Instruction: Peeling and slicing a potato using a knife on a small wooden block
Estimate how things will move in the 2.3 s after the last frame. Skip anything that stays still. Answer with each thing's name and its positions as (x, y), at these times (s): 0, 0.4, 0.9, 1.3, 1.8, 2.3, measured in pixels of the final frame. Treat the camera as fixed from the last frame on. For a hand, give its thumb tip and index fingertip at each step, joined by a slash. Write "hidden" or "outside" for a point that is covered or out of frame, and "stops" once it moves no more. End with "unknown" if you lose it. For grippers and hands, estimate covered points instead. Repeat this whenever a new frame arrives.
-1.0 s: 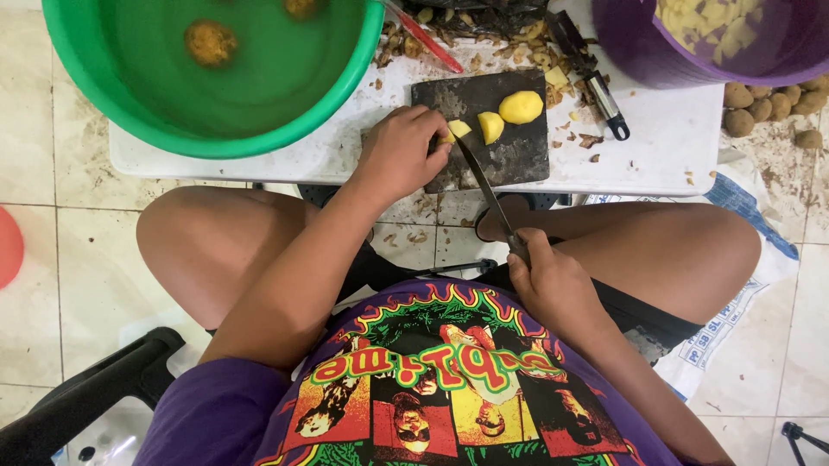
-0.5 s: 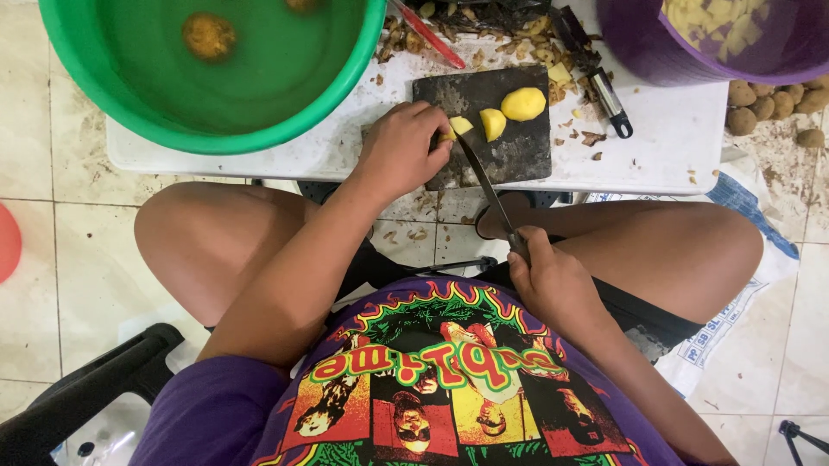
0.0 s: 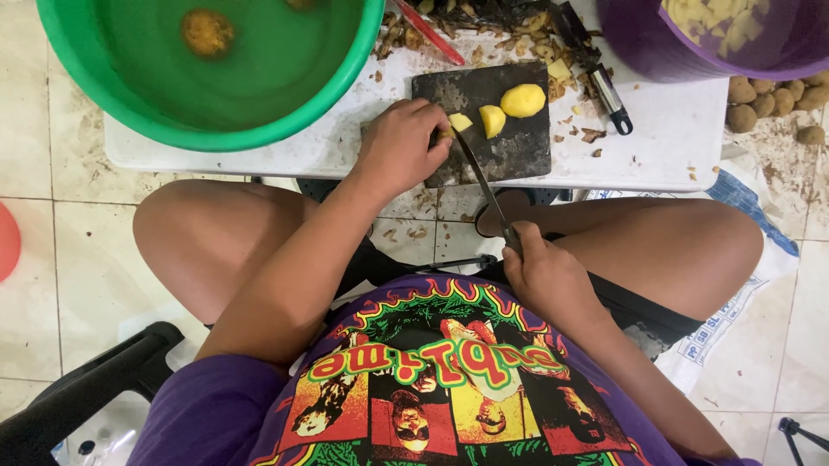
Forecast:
right hand: (508, 255)/(517, 234) (505, 248)/(512, 227) (502, 244)/(508, 224) (499, 241)/(507, 222) (504, 248)/(512, 229) (521, 264)/(530, 247)

